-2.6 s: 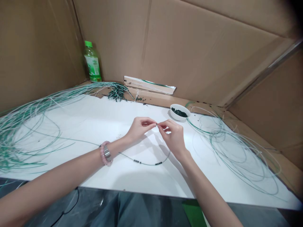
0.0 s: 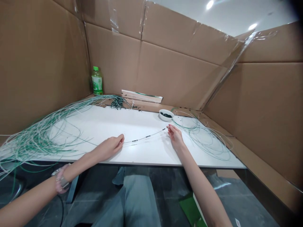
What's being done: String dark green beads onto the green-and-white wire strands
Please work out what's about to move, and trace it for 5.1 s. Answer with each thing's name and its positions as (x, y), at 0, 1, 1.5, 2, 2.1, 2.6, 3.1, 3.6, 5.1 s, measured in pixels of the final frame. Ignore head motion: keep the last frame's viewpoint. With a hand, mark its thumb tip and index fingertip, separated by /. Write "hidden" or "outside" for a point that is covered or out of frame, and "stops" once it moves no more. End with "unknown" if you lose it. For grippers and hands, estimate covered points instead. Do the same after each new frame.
green-and-white wire strand with dark green beads: (137, 140) (130, 141) (132, 141) (132, 141) (132, 141) (131, 141) (131, 142) (132, 142) (141, 153)
left hand: (123, 142)/(122, 145) (118, 142)/(113, 149) (113, 140)/(108, 146) (112, 141)/(108, 146) (112, 141)/(108, 147) (111, 141)/(105, 147) unknown
right hand: (170, 125)/(168, 124) (142, 140)/(143, 142) (153, 139)/(154, 139) (159, 139)/(159, 140) (157, 140)/(156, 139) (151, 140)/(151, 142) (148, 143)/(147, 140) (156, 140)/(155, 140) (153, 122)/(152, 123)

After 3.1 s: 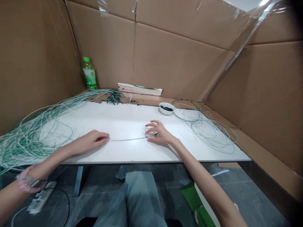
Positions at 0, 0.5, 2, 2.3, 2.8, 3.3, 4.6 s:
green-and-white wire strand with dark green beads: (130, 139) (131, 139) (142, 150) (140, 153) (140, 152) (139, 152) (152, 124)
right hand: (149, 140)/(147, 136) (156, 136)/(156, 136) (153, 116)/(151, 117) (153, 116)/(152, 118) (154, 114)/(153, 117) (153, 115)/(153, 118) (163, 113)/(161, 114)

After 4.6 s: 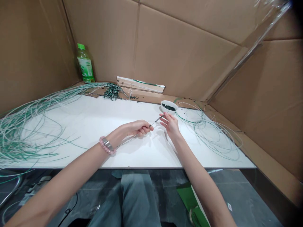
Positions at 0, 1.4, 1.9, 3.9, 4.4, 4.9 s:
green-and-white wire strand with dark green beads: (152, 124) (150, 120) (151, 120) outside (72, 73) (65, 87)
left hand: (151, 129)/(150, 130) (147, 123)/(145, 125) (148, 123)/(145, 125) unknown

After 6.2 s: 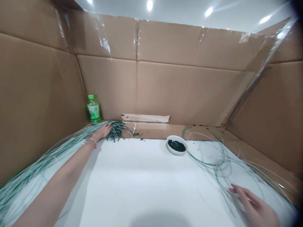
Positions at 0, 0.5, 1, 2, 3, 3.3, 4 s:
bare green-and-white wire strand: hidden hidden (225, 168) (228, 163) (221, 141) (224, 141) (222, 143)
right hand: (235, 190)/(231, 189) (236, 178)/(239, 181) (226, 162)/(228, 162) (220, 156)/(220, 154) (228, 137)/(225, 136) (229, 139)/(227, 138) (227, 141)/(225, 140)

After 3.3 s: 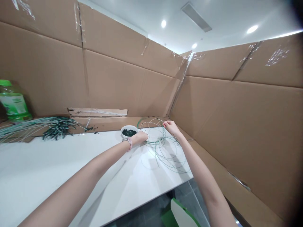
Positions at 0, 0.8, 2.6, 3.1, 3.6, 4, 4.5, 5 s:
bare green-and-white wire strand: (160, 125) (160, 127) (178, 95) (170, 86) (154, 67) (79, 113) (47, 147) (85, 101)
right hand: (162, 123)/(162, 122) (161, 124)/(161, 124) (226, 9)/(197, 27) unknown

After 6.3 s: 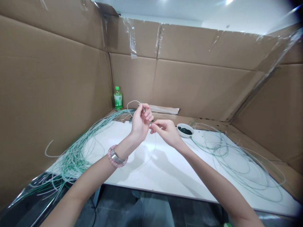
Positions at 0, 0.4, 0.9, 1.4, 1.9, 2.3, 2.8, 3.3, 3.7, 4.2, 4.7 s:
bare green-and-white wire strand: (153, 129) (152, 126) (152, 125) (150, 125) (148, 132) (146, 135) (144, 140) (148, 124) (143, 151) (143, 159) (148, 158)
left hand: (142, 104)/(147, 109) (142, 105)/(149, 107) (141, 106)/(147, 105) (138, 104)/(144, 102) (130, 96)/(133, 94) (125, 90)/(128, 88) (124, 87)/(128, 87) (116, 95)/(121, 98) (137, 153)/(145, 149) (161, 149)/(157, 152) (153, 138)/(156, 138)
right hand: (152, 126)/(151, 133) (154, 129)/(151, 134) (156, 130)/(152, 135) (157, 133)/(155, 139) (155, 151)/(153, 156) (152, 157)/(150, 164) (151, 168)/(149, 172) (168, 136)/(171, 146) (162, 150)/(165, 155) (151, 165)/(154, 163) (155, 149)/(152, 147)

